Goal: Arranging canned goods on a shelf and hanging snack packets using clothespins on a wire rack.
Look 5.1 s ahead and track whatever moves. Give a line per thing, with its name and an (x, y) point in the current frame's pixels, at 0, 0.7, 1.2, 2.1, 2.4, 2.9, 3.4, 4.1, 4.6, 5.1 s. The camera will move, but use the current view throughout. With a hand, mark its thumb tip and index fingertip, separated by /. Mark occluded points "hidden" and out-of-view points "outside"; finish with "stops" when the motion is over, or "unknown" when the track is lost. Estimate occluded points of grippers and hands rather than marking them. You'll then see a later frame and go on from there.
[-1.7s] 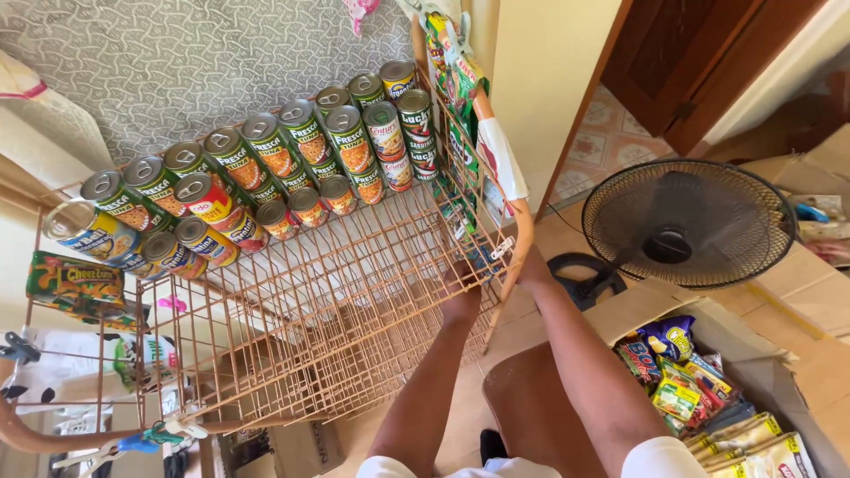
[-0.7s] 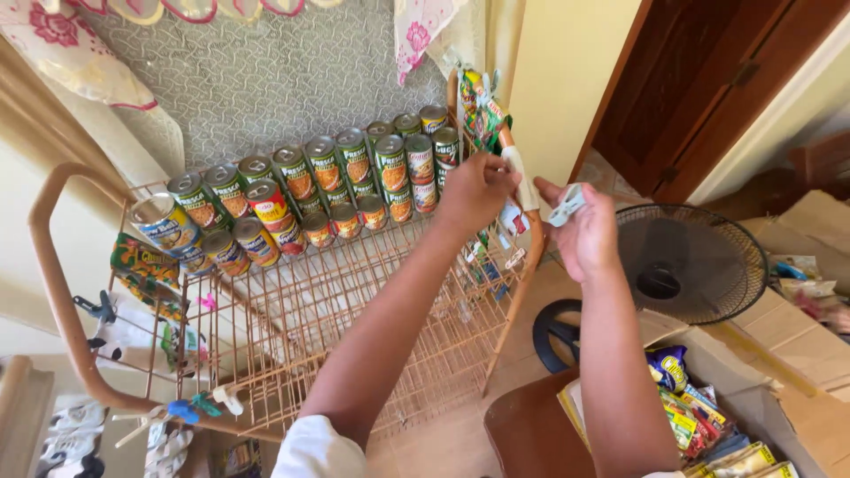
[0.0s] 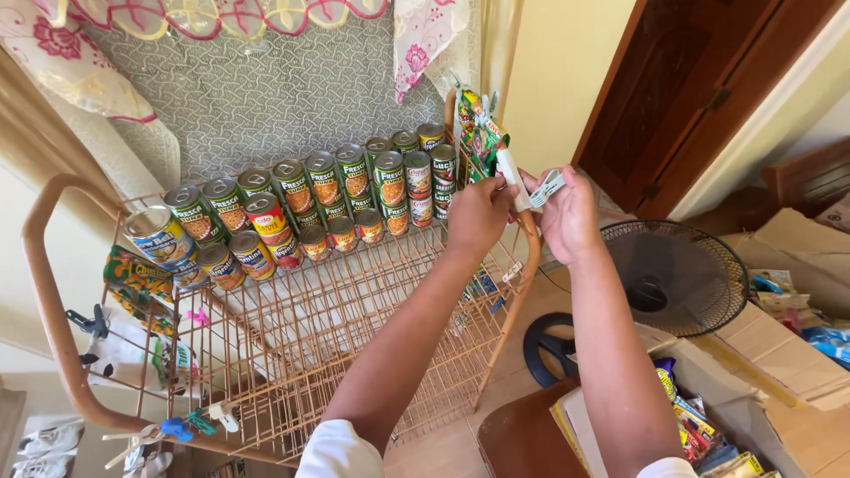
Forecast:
light blue clothespin: (547, 189) (523, 171) (521, 153) (504, 160) stops
left hand: (514, 189)/(509, 185) (519, 187)/(502, 185) (519, 188)/(500, 186) (509, 184)/(493, 176) (515, 189)/(500, 178) (515, 188)/(500, 178) (513, 190)/(496, 176) (473, 255)/(466, 245) (455, 291)/(446, 277) (453, 293)/(446, 286)
right hand: (569, 169)/(543, 180) (537, 157)/(527, 166) (524, 147)/(537, 135) (504, 172)/(531, 145) (520, 190)/(521, 168) (518, 188)/(521, 170) (515, 191)/(511, 171) (525, 188)/(529, 180) (507, 201)/(524, 187) (501, 197)/(516, 188)

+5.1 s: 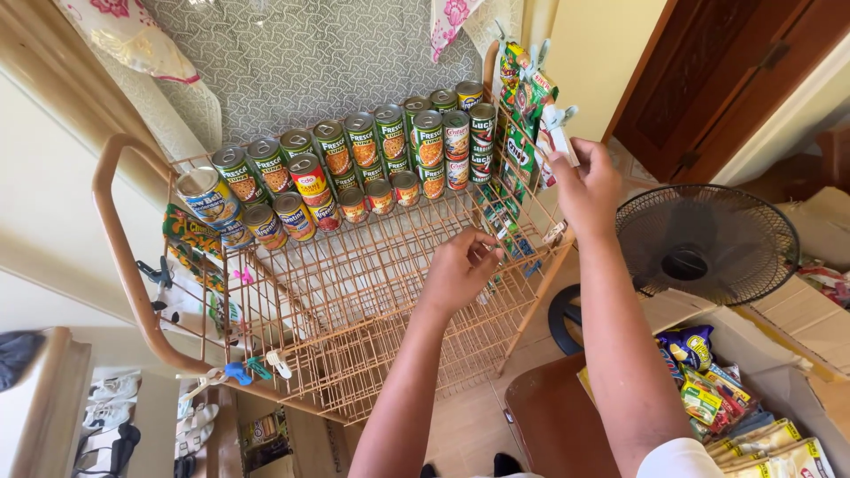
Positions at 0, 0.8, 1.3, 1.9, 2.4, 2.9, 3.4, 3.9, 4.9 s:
light blue clothespin: (559, 117) (559, 117) (559, 117) (559, 117) (575, 108) (610, 80) (600, 94) (601, 92) (569, 98)
white and red sachet strip: (552, 149) (557, 153) (555, 152) (560, 153) (568, 139) (560, 129) (566, 129) (564, 140) (564, 149)
left hand: (500, 252)/(493, 246) (499, 256)/(490, 250) (501, 257)/(492, 251) (527, 235)/(515, 228) (602, 158)/(570, 172) (596, 150)/(578, 168) (607, 144)/(584, 161) (603, 159)/(581, 157) (604, 161)/(583, 151)
right hand: (553, 157)/(567, 148) (553, 166)/(569, 163) (551, 174)/(564, 165) (604, 139)/(595, 131) (564, 115)/(594, 120) (592, 83)/(614, 102) (588, 95)/(614, 112) (589, 92)/(592, 108) (565, 103)/(587, 111)

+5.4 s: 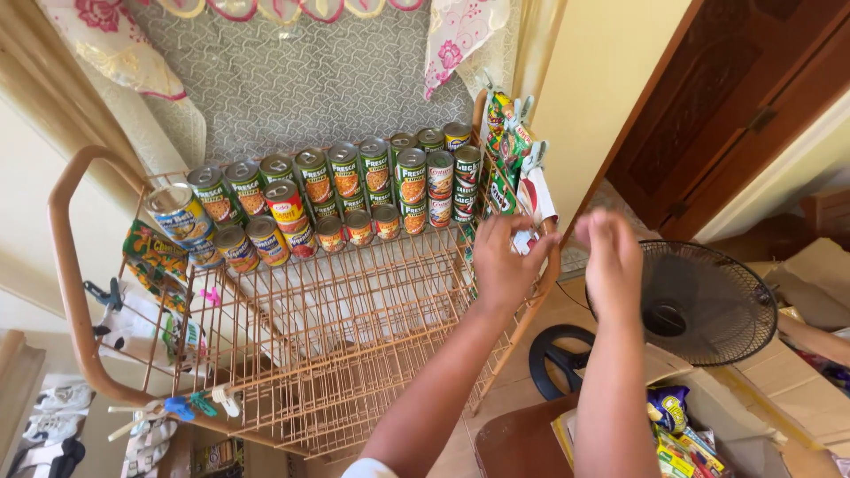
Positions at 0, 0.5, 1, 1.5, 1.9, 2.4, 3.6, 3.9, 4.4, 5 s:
left hand: (558, 239)/(529, 225) (529, 279)/(511, 266) (495, 344)/(503, 330) (420, 384)/(415, 374) (336, 415)/(349, 424) (383, 420)/(395, 431) outside outside outside outside
right hand: (600, 218)/(585, 223) (553, 307)/(562, 307) (522, 366)/(502, 375) (447, 368)/(439, 381) (413, 383)/(402, 394) (426, 407)/(418, 425) outside outside outside outside

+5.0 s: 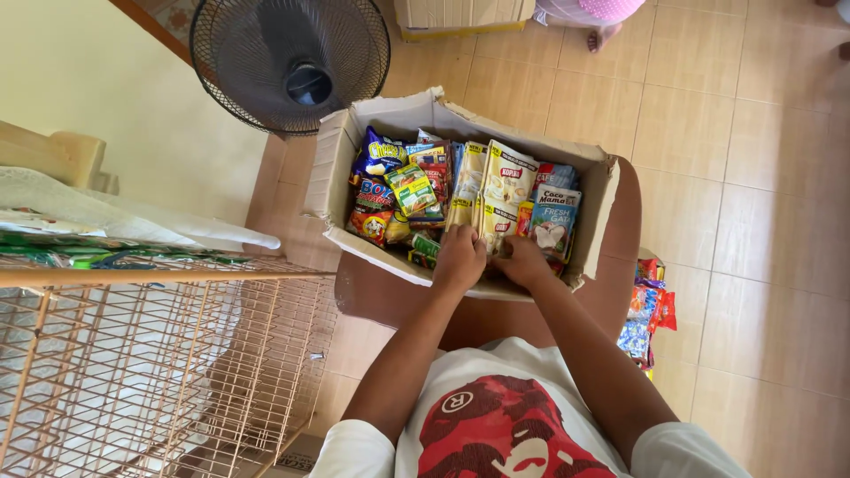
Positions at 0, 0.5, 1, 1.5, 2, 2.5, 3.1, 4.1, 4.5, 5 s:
cream Kopiko coffee sachet strip: (466, 193) (484, 209) (414, 284) (299, 469) outside outside outside outside outside outside
left hand: (484, 240)/(475, 237) (466, 241)/(451, 235) (368, 339)/(360, 323) outside/(277, 474) outside outside outside outside outside outside
right hand: (490, 263)/(506, 255) (497, 246)/(514, 225) (441, 307)/(419, 274) (312, 446)/(306, 430) outside outside outside outside outside outside

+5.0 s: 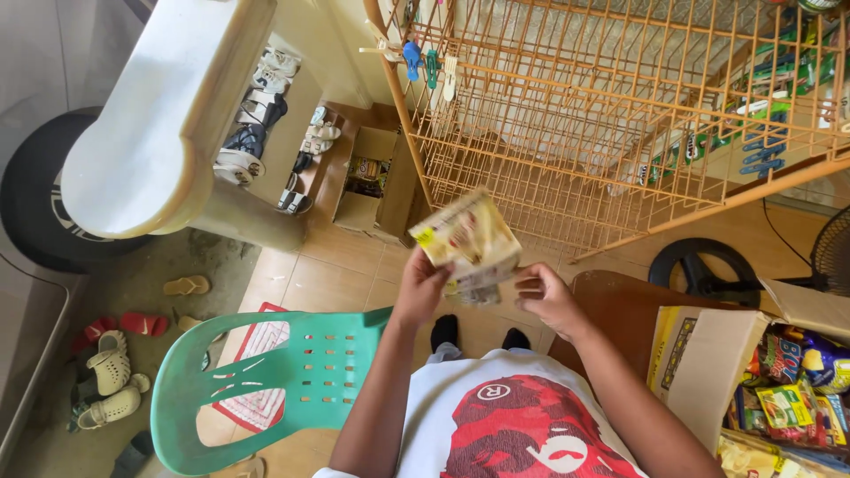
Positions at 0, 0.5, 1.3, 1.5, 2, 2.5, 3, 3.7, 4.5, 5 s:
cream Kopiko coffee sachet strip: (467, 246) (487, 261) (507, 248) (501, 248) (528, 269) (523, 286) (496, 283) (513, 301) (485, 297) (494, 294)
left hand: (452, 264)/(447, 239) (470, 276)/(471, 257) (492, 241)/(498, 235) (484, 223)/(490, 219) (461, 258)/(500, 268) (505, 311)/(514, 298) (455, 248)/(479, 245) (489, 313)/(500, 297) (448, 253)/(472, 259) (452, 263)/(469, 275)
right hand: (517, 304)/(519, 281) (514, 271)/(504, 269) (515, 312)/(506, 274) (509, 319)/(499, 278) (543, 274)/(537, 255) (574, 235)/(537, 245) (537, 307)/(510, 286) (549, 254)/(519, 263) (507, 308)/(487, 272) (508, 302)/(493, 274)

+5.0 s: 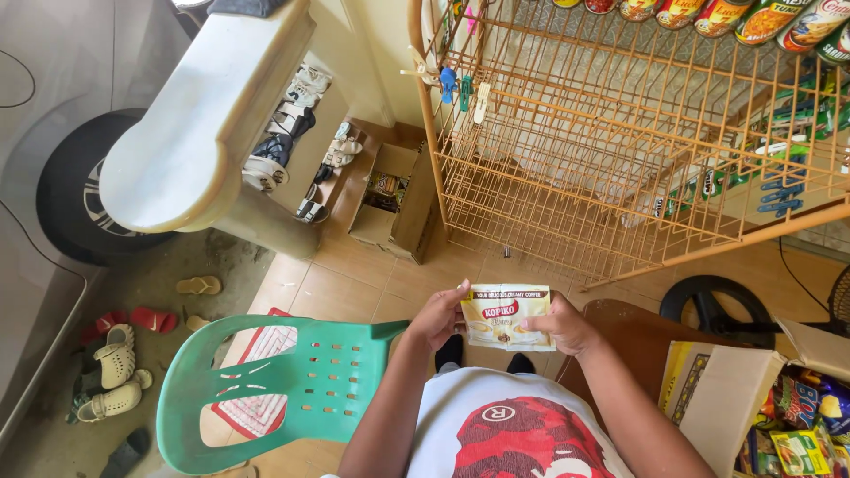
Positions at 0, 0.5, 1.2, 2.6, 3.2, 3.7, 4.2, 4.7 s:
cream Kopiko coffee sachet strip: (507, 317) (506, 321) (504, 318) (502, 312) (503, 300) (506, 293) (508, 299) (502, 310)
left hand: (468, 283)/(484, 297) (475, 289)/(483, 295) (480, 295)/(487, 287) (498, 300)/(498, 294) (486, 296)/(490, 292) (487, 292)/(486, 288) (485, 294)/(487, 292) (494, 298)/(492, 293)
right hand: (521, 325)/(508, 297) (522, 295)/(512, 293) (535, 295)/(508, 304) (509, 293)/(511, 288) (516, 291)/(507, 287) (530, 281)/(521, 278) (531, 286)/(527, 283) (510, 298)/(508, 293)

